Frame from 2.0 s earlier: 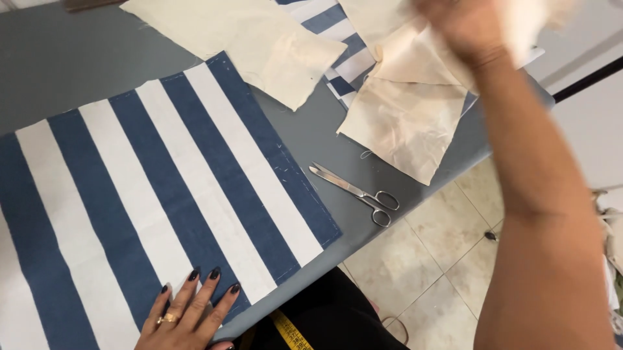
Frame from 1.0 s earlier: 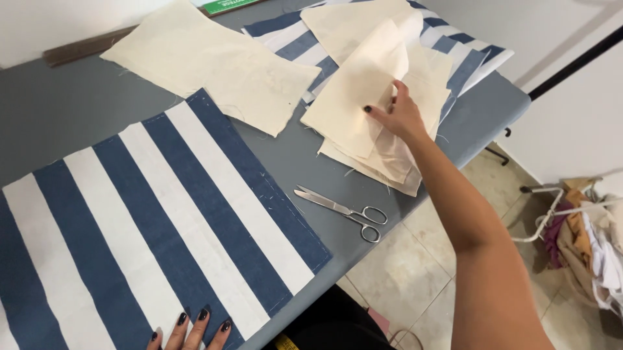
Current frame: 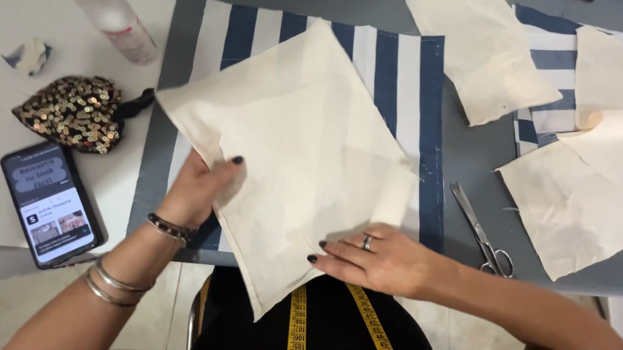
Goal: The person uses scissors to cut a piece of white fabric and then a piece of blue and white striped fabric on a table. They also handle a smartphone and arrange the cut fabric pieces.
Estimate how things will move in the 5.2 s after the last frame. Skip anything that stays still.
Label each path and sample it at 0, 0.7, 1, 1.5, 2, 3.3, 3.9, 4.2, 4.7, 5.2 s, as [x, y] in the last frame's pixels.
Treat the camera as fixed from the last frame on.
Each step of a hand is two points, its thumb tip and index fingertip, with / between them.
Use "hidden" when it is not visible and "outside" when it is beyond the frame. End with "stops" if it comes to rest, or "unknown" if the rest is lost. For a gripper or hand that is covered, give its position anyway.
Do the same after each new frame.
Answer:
large cream fabric rectangle: [290, 160] [285, 173] [288, 175] [308, 158] [363, 145] [364, 137] [371, 146] [371, 151] [346, 147] [346, 147]
blue and white striped fabric panel: [375, 83] [375, 83] [375, 83] [375, 83] [375, 83] [375, 83] [375, 83] [375, 83] [179, 152] [218, 125]
left hand: [238, 163]/[232, 142] [192, 149]/[177, 96] [183, 151]/[187, 100] [195, 141]/[202, 78] [287, 74]/[300, 41] [280, 99]/[289, 68] [290, 106]/[270, 111] [280, 114]/[270, 122] [187, 193]/[150, 164] [272, 184]/[294, 157]
right hand: [337, 255]/[318, 255] [372, 126]/[373, 109] [357, 109]/[354, 98] [402, 116]/[399, 94] [444, 128]/[449, 107] [447, 124]/[449, 103] [450, 121]/[455, 102] [451, 124]/[455, 122] [386, 148]/[384, 125] [374, 151]/[374, 128]

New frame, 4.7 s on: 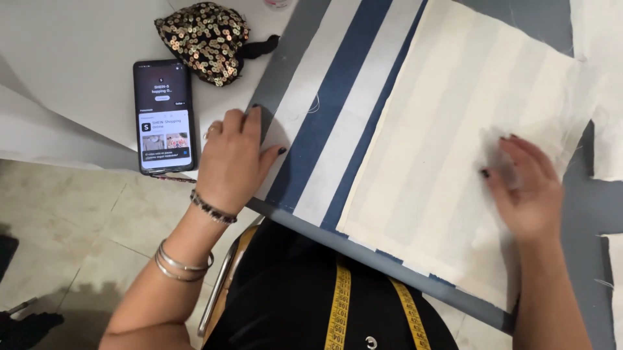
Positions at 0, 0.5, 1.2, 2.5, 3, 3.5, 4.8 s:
blue and white striped fabric panel: [336, 112] [377, 93] [404, 78] [337, 100] [339, 146] stops
left hand: [278, 148]/[255, 109] [373, 169]/[416, 151] [339, 186]/[365, 166] [305, 162]/[318, 137] [400, 80]/[398, 44] [399, 71]/[421, 39] [396, 78]/[412, 50]
right hand: [492, 170]/[501, 146] [479, 170]/[489, 144] [480, 173]/[485, 149] [482, 171]/[486, 151] [480, 174]/[485, 148] [562, 168]/[586, 147] [565, 168]/[567, 153]

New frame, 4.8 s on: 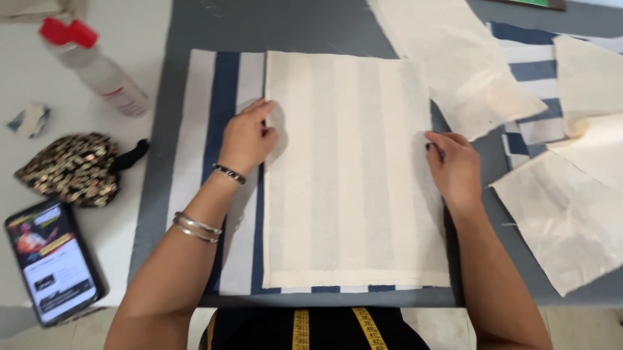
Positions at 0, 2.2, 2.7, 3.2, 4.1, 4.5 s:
large cream fabric rectangle: [350, 170] [343, 196] [340, 199] [335, 189] [347, 166] [350, 169]
right hand: [433, 148]/[428, 135] [440, 149]/[455, 161] [436, 151]/[455, 163] [426, 147]/[436, 154] [425, 143]/[424, 133] [428, 146]/[429, 136]

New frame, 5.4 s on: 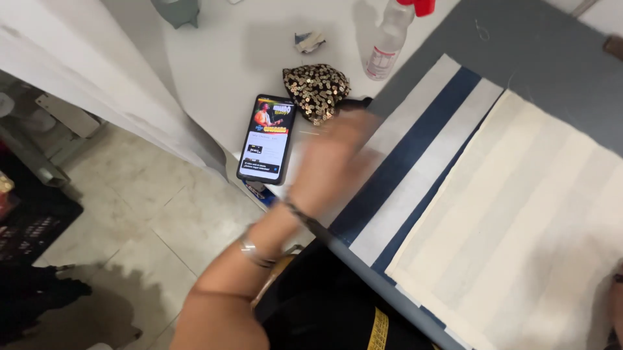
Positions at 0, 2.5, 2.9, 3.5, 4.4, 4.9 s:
small sewing pin: hidden hidden hidden hidden [375, 128] [475, 339]
left hand: [371, 153]/[373, 123] [269, 62]/[279, 58] [291, 68]/[293, 63] [290, 63]/[296, 67] [367, 122]/[373, 127] [459, 335]/[460, 348]

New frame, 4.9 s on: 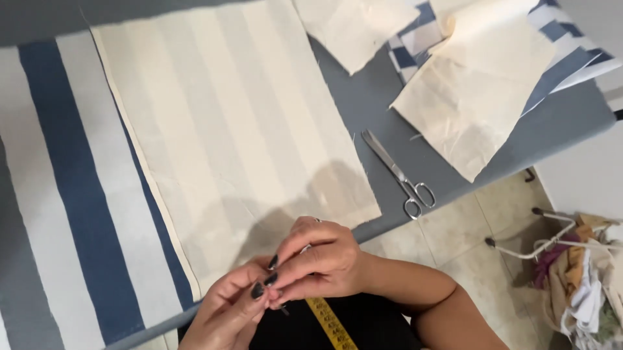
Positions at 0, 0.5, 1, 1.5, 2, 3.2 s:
large cream fabric rectangle: [238, 136] [238, 136] [254, 167] [252, 162] [247, 147] [255, 173]
left hand: [263, 287]/[275, 290] [307, 290]/[322, 279] [288, 262]/[298, 242] [217, 292]/[219, 278] [210, 307]/[218, 293] [205, 300]/[210, 284]
right hand: [277, 301]/[273, 283] [362, 252]/[357, 273] [380, 209]/[369, 210] [341, 232]/[336, 226] [345, 234]/[343, 229] [343, 230]/[347, 226]

